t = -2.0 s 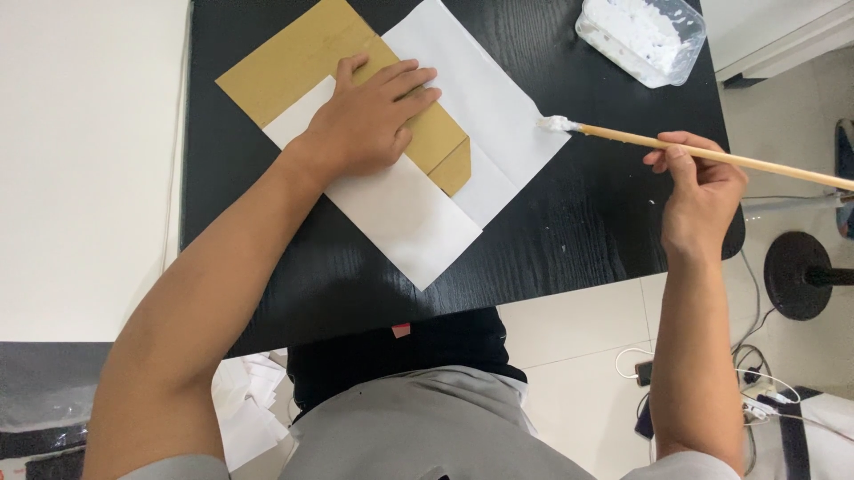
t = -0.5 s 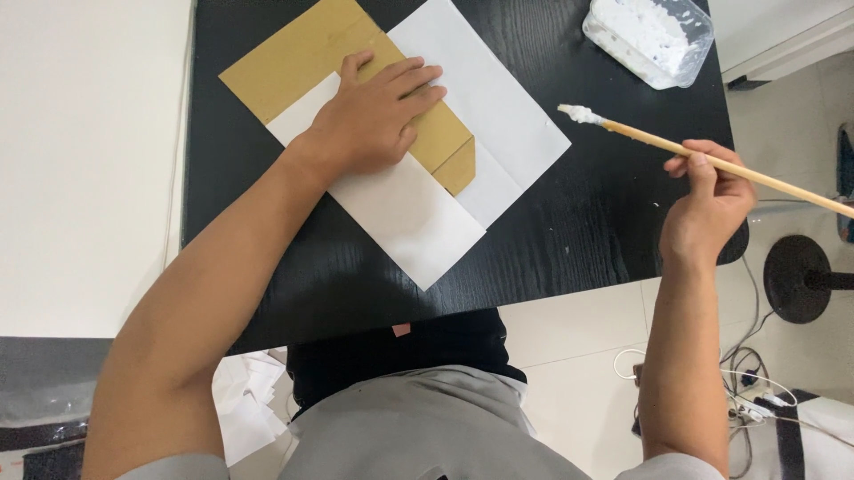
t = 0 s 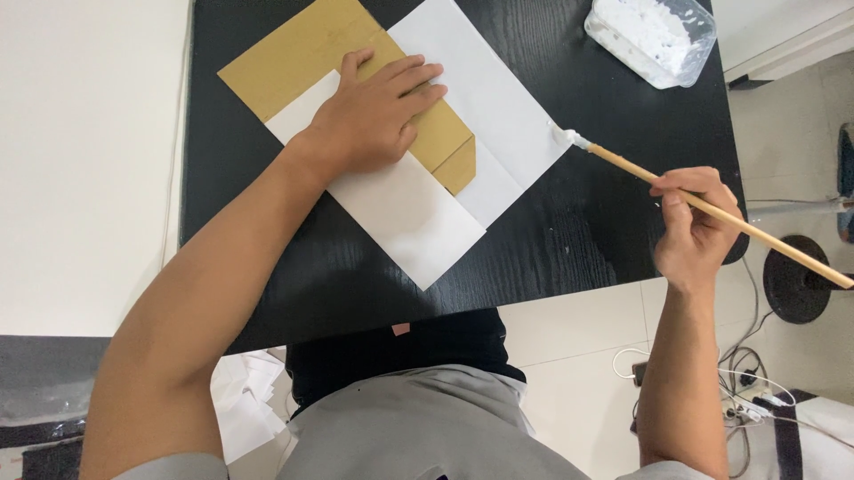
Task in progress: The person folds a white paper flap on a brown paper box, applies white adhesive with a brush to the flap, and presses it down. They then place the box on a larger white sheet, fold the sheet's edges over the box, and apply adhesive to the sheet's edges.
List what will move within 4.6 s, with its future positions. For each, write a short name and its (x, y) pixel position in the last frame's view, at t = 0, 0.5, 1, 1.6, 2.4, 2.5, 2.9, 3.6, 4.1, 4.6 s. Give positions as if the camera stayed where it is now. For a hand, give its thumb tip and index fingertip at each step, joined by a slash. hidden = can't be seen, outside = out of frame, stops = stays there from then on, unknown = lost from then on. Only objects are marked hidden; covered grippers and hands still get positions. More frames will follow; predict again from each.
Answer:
wooden-handled glue brush: (703, 205) (682, 196) (704, 194) (693, 198) (683, 175) (686, 171) (693, 181) (687, 161) (768, 42) (750, 20)
right hand: (672, 186)/(656, 187) (653, 178)/(637, 178) (677, 175)/(663, 170) (665, 174)/(650, 174) (675, 160)/(657, 157) (682, 158)/(664, 154) (684, 164)/(667, 163) (697, 153)/(678, 149) (793, 41)/(774, 44) (744, 0)/(738, 11)

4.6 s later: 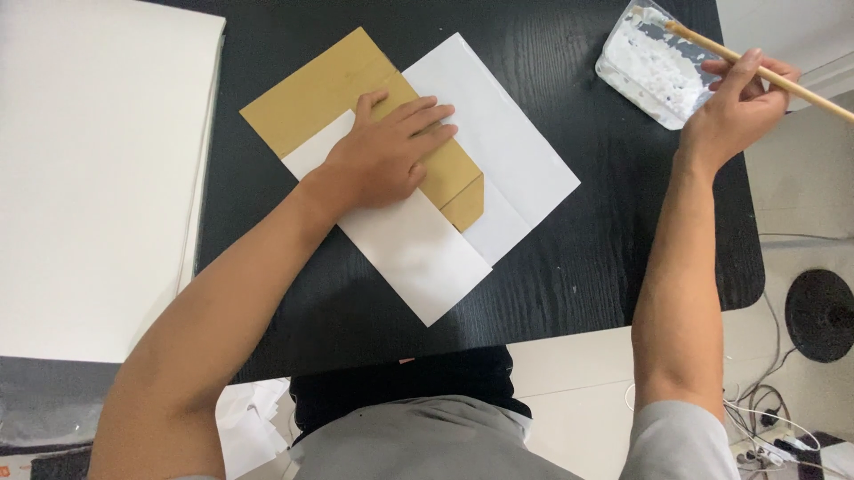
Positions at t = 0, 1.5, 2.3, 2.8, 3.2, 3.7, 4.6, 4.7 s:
wooden-handled glue brush: (763, 72) (761, 68) (751, 68) (616, 89) (603, 98) (600, 109) (603, 138) (604, 140)
left hand: (419, 158)/(450, 129) (414, 159)/(448, 133) (421, 161)/(450, 135) (418, 163)/(448, 140) (414, 167)/(451, 142) (412, 170)/(452, 142) (412, 172)/(447, 147) (412, 172)/(447, 147)
right hand: (757, 53)/(751, 62) (756, 58)/(742, 59) (796, 74)/(758, 93) (605, 69)/(603, 80) (588, 77)/(586, 86) (584, 88)/(582, 96) (579, 113)/(577, 120) (579, 116)/(577, 123)

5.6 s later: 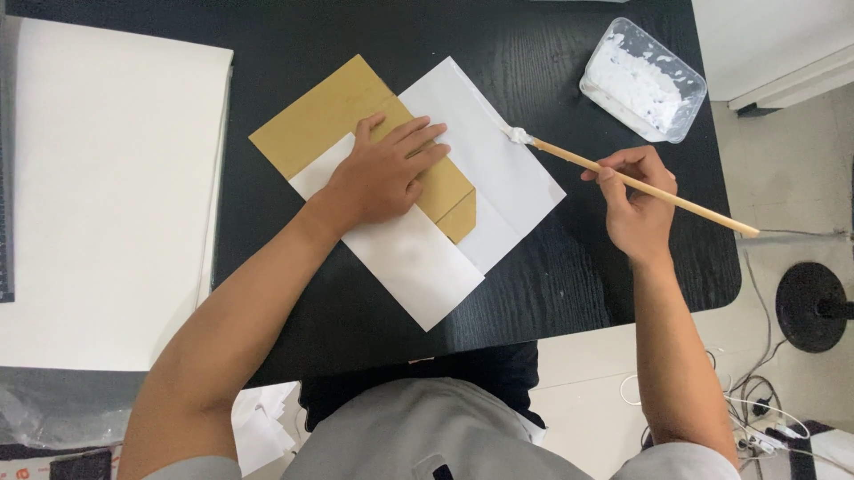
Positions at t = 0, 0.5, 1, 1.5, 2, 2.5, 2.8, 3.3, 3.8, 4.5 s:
wooden-handled glue brush: (631, 181) (796, 97) (788, 85) (774, 85) (768, 75) (772, 74) (753, 68) (748, 56) (747, 48) (743, 47)
right hand: (604, 161)/(601, 162) (782, 91)/(782, 94) (767, 84)/(767, 86) (746, 79)/(743, 88) (755, 69)/(750, 76) (779, 65)/(775, 71) (723, 57)/(714, 63) (702, 47)/(695, 55) (742, 37)/(731, 47) (715, 41)/(707, 51)

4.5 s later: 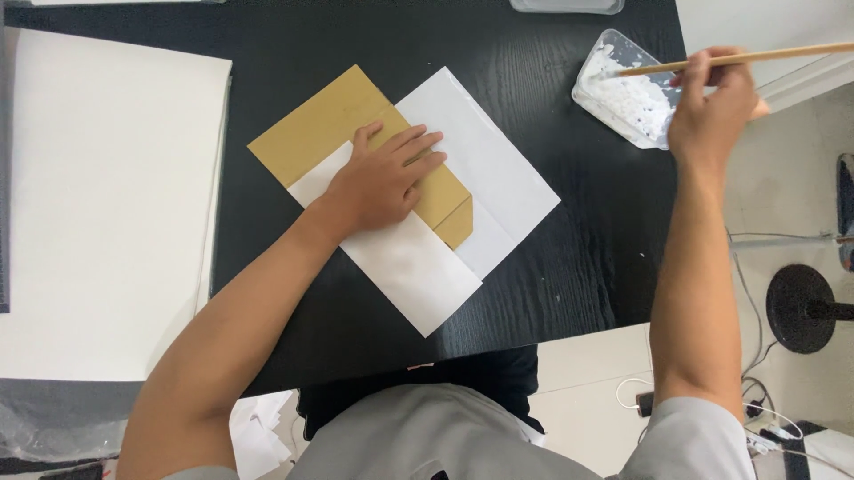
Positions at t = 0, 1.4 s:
wooden-handled glue brush: (726, 60) (747, 83)
right hand: (700, 54)/(692, 63) (748, 70)/(727, 81)

